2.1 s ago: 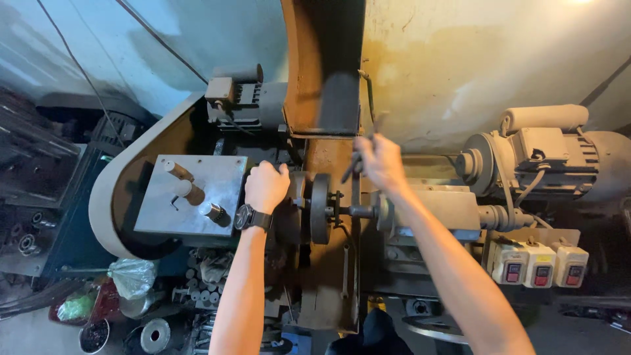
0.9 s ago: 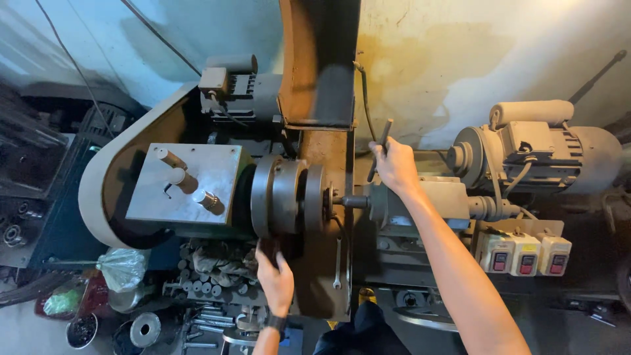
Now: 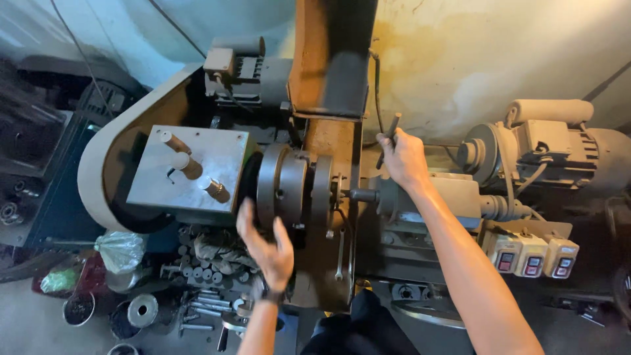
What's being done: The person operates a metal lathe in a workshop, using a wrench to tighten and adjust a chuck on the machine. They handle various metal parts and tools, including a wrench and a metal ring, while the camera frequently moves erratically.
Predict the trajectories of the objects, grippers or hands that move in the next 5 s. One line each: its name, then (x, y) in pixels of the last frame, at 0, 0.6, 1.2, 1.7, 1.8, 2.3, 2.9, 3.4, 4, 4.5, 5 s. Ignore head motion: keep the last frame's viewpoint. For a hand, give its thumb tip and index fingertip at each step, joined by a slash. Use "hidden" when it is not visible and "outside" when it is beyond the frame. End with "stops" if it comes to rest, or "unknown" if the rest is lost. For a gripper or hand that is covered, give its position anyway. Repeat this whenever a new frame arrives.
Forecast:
T-handle chuck key: (388, 141) (397, 143) (333, 300) (403, 215) (428, 170) (400, 157) (394, 158) (397, 159) (367, 155) (343, 141) (396, 147)
left hand: (275, 214)/(250, 198) (276, 221)/(255, 204) (240, 313)/(231, 319) (239, 310)/(235, 315) (238, 308)/(233, 319) (291, 147)/(272, 139) (283, 242)/(262, 227) (283, 185)/(266, 171) (287, 152)/(273, 158) (295, 151)/(274, 158) (279, 213)/(260, 198)
right hand: (384, 137)/(384, 137) (392, 138)/(396, 139) (334, 296)/(326, 291) (420, 209)/(405, 210) (447, 167)/(435, 167) (395, 149)/(394, 156) (388, 149)/(389, 156) (392, 151)/(392, 157) (379, 132)/(372, 141) (337, 136)/(341, 151) (393, 141)/(391, 141)

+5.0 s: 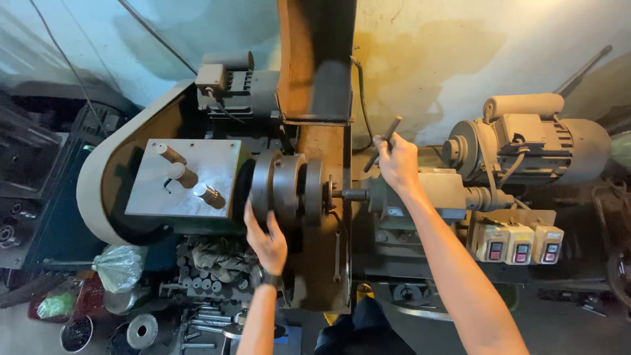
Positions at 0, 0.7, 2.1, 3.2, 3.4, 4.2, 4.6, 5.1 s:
T-handle chuck key: (383, 144) (384, 145) (383, 115) (389, 143) (388, 141) (343, 127) (376, 135) (381, 140)
left hand: (272, 213)/(253, 199) (275, 188)/(257, 175) (280, 149)/(264, 154) (273, 215)/(253, 202) (272, 245)/(251, 231) (281, 151)/(266, 160) (277, 153)/(262, 163) (283, 251)/(264, 234)
right hand: (379, 138)/(377, 139) (378, 138)/(379, 142) (374, 111)/(370, 116) (384, 137)/(385, 140) (383, 136)/(384, 141) (343, 119)/(340, 124) (371, 127)/(370, 132) (379, 132)/(377, 139)

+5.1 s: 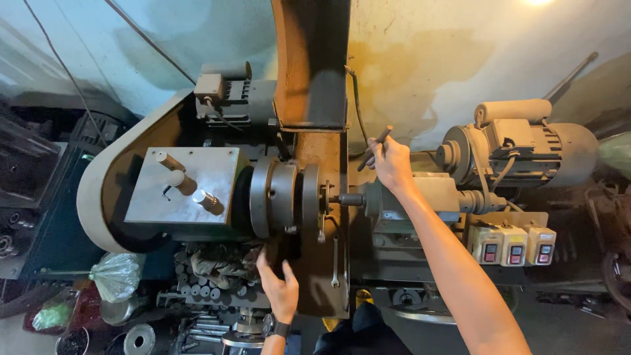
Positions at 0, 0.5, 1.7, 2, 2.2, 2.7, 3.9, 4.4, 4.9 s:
T-handle chuck key: (375, 148) (333, 264) (327, 278) stops
small steel wrench: (335, 261) hidden (334, 263) (338, 257) (347, 228) (341, 220) (345, 235) (340, 220) (337, 219)
left hand: (280, 260)/(262, 243) (277, 159)/(264, 155) (278, 157)/(261, 157) (276, 158)/(259, 156) (274, 162)/(260, 157) (273, 168)/(262, 161) (268, 202)/(251, 189) (276, 163)/(258, 155) (274, 172)/(261, 165)
right hand: (372, 141)/(371, 147) (341, 267)/(337, 261) (330, 267)/(334, 260) (335, 245)/(333, 237) (348, 214)/(345, 207) (340, 210)/(339, 203) (344, 220)/(343, 220) (341, 211)/(340, 206) (336, 211)/(335, 210)

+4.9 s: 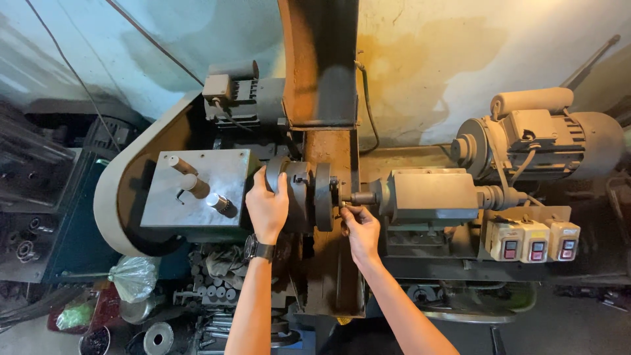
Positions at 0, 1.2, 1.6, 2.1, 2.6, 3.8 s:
small steel wrench: (346, 219) (349, 232) (352, 236) (357, 230) (352, 228) (343, 241)
left hand: (282, 174)/(268, 166) (282, 174)/(267, 165) (281, 183)/(265, 171) (280, 217)/(259, 206) (285, 168)/(271, 162) (282, 197)/(265, 185)
right hand: (345, 210)/(344, 210) (347, 215)/(346, 211) (346, 216)/(346, 214) (357, 218)/(357, 213) (350, 214)/(349, 210) (334, 282)/(330, 273)

